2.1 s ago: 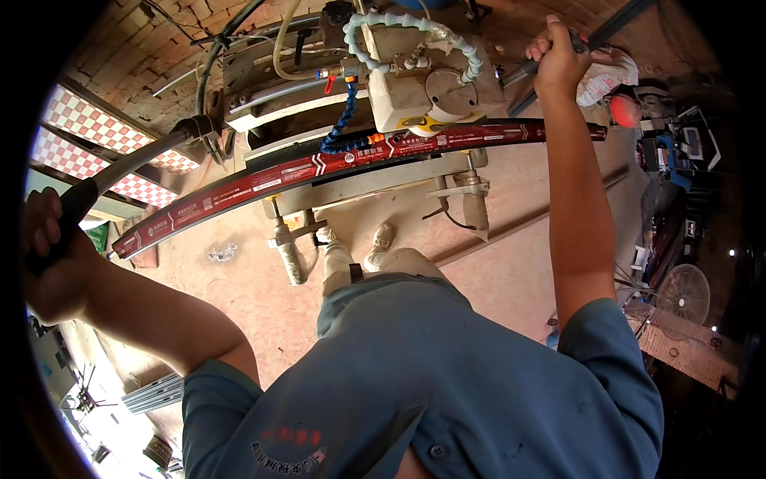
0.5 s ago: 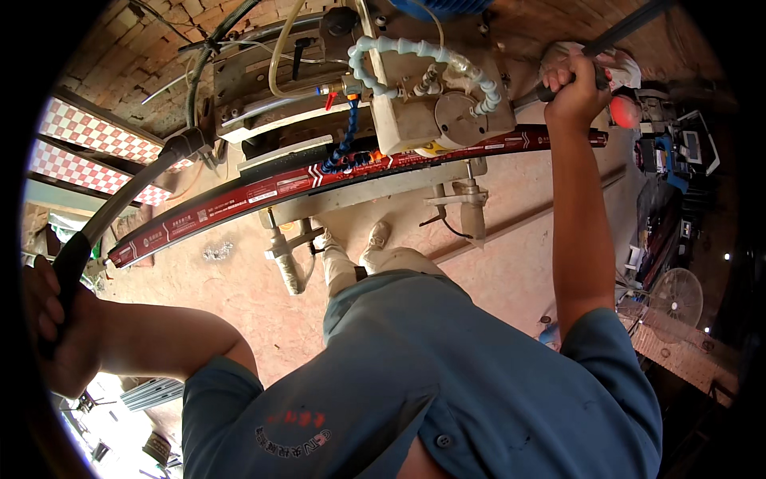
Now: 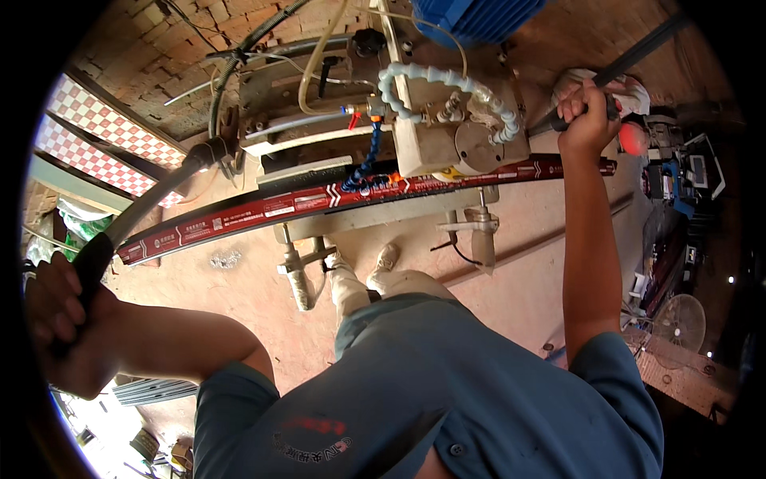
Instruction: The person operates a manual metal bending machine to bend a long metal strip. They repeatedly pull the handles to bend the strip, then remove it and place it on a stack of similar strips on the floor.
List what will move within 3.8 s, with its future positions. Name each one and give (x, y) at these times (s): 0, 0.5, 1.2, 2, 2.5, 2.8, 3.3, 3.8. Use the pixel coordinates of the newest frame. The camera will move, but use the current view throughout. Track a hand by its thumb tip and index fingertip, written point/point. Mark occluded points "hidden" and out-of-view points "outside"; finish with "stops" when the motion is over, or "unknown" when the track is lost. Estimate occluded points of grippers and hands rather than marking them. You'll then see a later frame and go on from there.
long steel lever with black grip: (129, 219) (142, 228) (161, 241) (160, 242) (164, 243) (168, 246) (185, 258) (187, 258)
right hand: (586, 84)/(584, 90) (584, 83)/(583, 89) (577, 81)/(579, 94) (577, 79)/(579, 91) (577, 78)/(578, 91) (582, 79)/(582, 96) (568, 84)/(570, 93) (572, 86)/(577, 101)

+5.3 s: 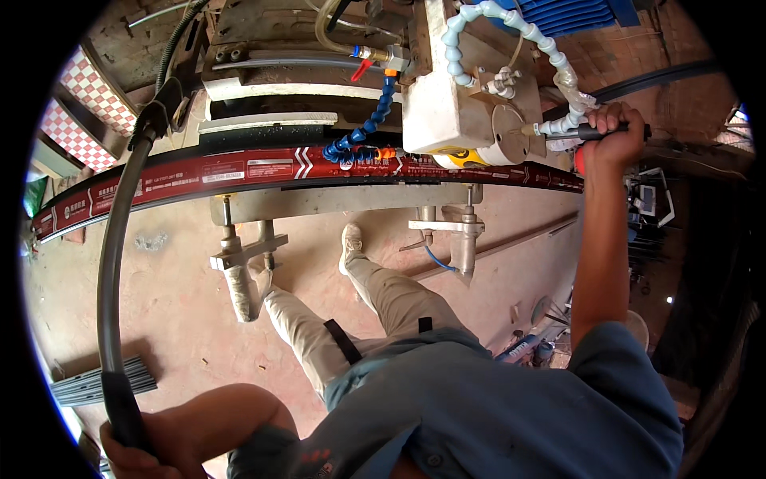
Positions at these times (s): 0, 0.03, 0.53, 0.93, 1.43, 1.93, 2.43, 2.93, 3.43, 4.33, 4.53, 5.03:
long steel lever with black grip: (110, 269) (107, 270) (134, 270) (133, 272) (132, 268) (150, 263) (153, 267) (161, 266) (169, 264) (117, 316) hidden hidden
white machine head with blue motor and handle: (473, 122) (474, 122) (471, 128) (467, 129) (462, 125) (452, 122) (452, 122) (452, 122) (452, 127) (476, 128) (508, 138) (509, 137)
left hand: outside outside outside outside outside (222, 469)/(221, 448) (226, 469)/(223, 446) unknown
right hand: (624, 109)/(623, 122) (623, 109)/(622, 123) (623, 107)/(620, 123) (620, 109)/(619, 124) (621, 113)/(619, 130) (625, 107)/(620, 120) (627, 107)/(622, 118) (623, 109)/(619, 119) (624, 114)/(623, 123) (647, 124)/(617, 123) (648, 161)/(615, 130) (414, 311)/(413, 312)

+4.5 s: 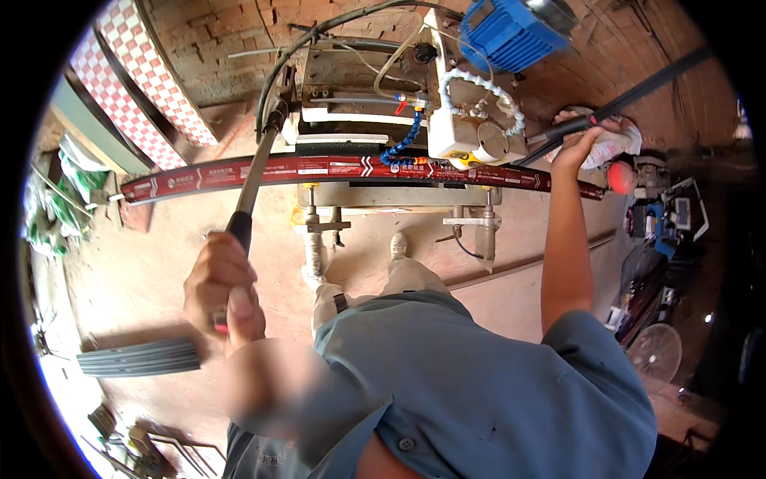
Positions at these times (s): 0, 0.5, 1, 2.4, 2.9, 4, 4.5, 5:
long red and black metal profile: (405, 169) (405, 169) (405, 169) (405, 169) (398, 175) (411, 206) (401, 237) (342, 244)
long steel lever with black grip: (249, 192) (240, 102) (225, 39) (271, 35) stops
left hand: (246, 294)/(240, 297) (195, 29)/(200, 71) unknown
right hand: (600, 135)/(574, 120) (447, 292)/(446, 295) (433, 279)/(435, 283) (489, 237)/(488, 239) (516, 180)/(504, 185) (533, 203)/(523, 201) (539, 222)/(528, 218) (541, 234)/(532, 227)

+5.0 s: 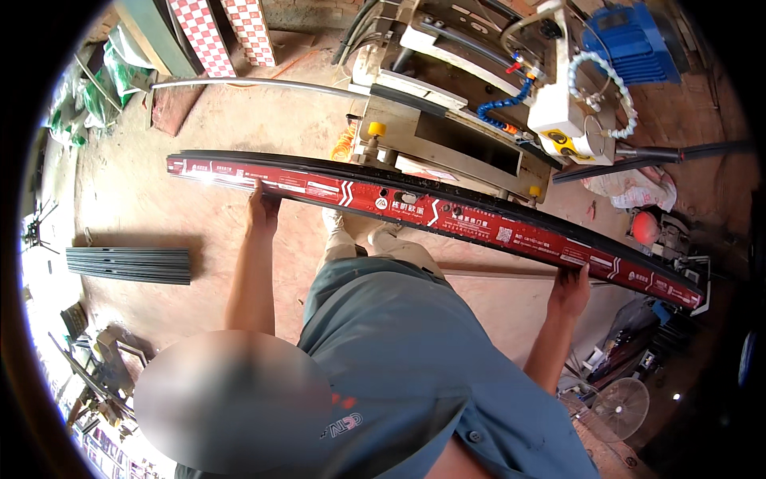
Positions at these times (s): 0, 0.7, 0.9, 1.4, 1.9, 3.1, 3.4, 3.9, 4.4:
long red and black metal profile: (403, 204) (377, 189) (376, 190) (372, 188) (369, 189) (407, 206) (417, 214) (424, 211) (426, 212)
left hand: (256, 180)/(267, 175) (286, 177)/(296, 179) (290, 178)/(300, 179) (292, 181)/(302, 181) (292, 182)/(302, 182) (256, 189)/(266, 180) (250, 190)/(260, 181) (252, 187)/(263, 179) (254, 173)/(264, 172)
right hand: (589, 267)/(581, 256) (599, 273)/(590, 253) (600, 275)/(593, 253) (600, 275)/(594, 255) (600, 277)/(597, 262) (570, 268)/(567, 255) (547, 263)/(545, 254) (539, 252)/(533, 245) (556, 246)/(545, 246)

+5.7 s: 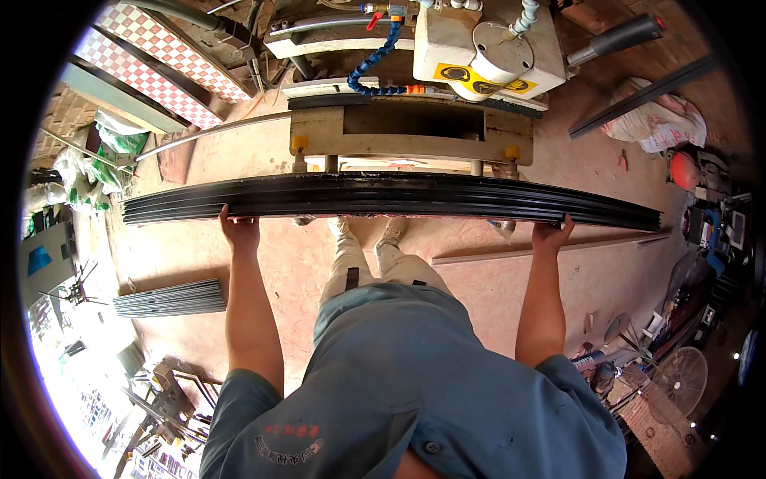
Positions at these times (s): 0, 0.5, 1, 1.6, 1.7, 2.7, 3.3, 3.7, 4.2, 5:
red air blow gun with orange coiled hose: hidden hidden hidden (324, 165) (323, 164) (332, 274) (412, 286) (451, 253) (394, 252) (394, 284)
left hand: (224, 207)/(231, 203) (224, 218)/(240, 212) (296, 220)/(298, 217) (332, 175)/(325, 161) (331, 174)/(326, 165) (334, 291)/(330, 267) (419, 306)/(401, 273) (333, 319)/(321, 305) (313, 338)/(312, 335) (312, 345)/(308, 340)
right hand: (569, 215)/(559, 203) (563, 225)/(548, 219) (460, 304)/(467, 299) (404, 356)/(420, 348) (396, 351)/(411, 342) (384, 323)/(388, 297) (416, 302)/(423, 274) (442, 276)/(437, 277) (403, 266)/(402, 267) (404, 295)/(407, 294)

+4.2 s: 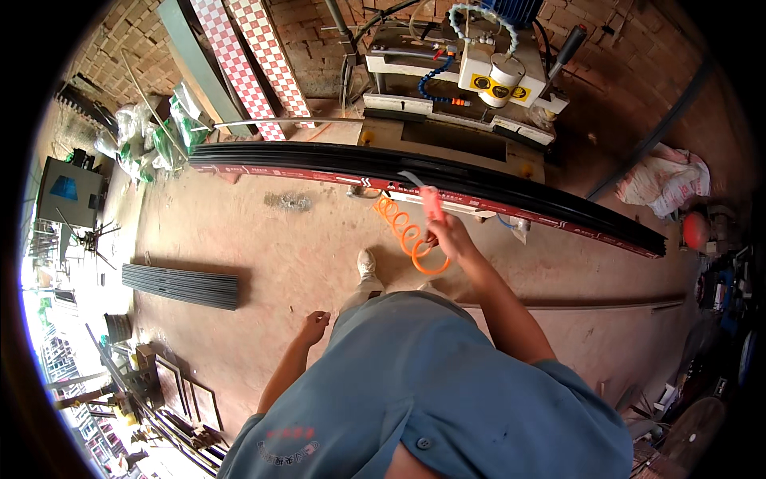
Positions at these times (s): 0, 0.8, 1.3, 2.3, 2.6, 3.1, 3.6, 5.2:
red air blow gun with orange coiled hose: (431, 202) (426, 236) (428, 210) (386, 204) (390, 206) (405, 221) (448, 190) (427, 187)
left hand: (329, 313)/(327, 315) (325, 322)/(321, 322) (328, 315)/(322, 312) (324, 181)/(319, 155) (340, 173)/(338, 143) (337, 174)/(336, 147) (338, 175)/(339, 146) (345, 177)/(345, 148)
right hand: (436, 213)/(434, 220) (433, 245)/(434, 251) (424, 223)/(418, 229) (392, 237)/(395, 234) (381, 237)/(392, 231) (391, 237)/(404, 233) (438, 204)/(446, 211) (429, 195)/(427, 203)

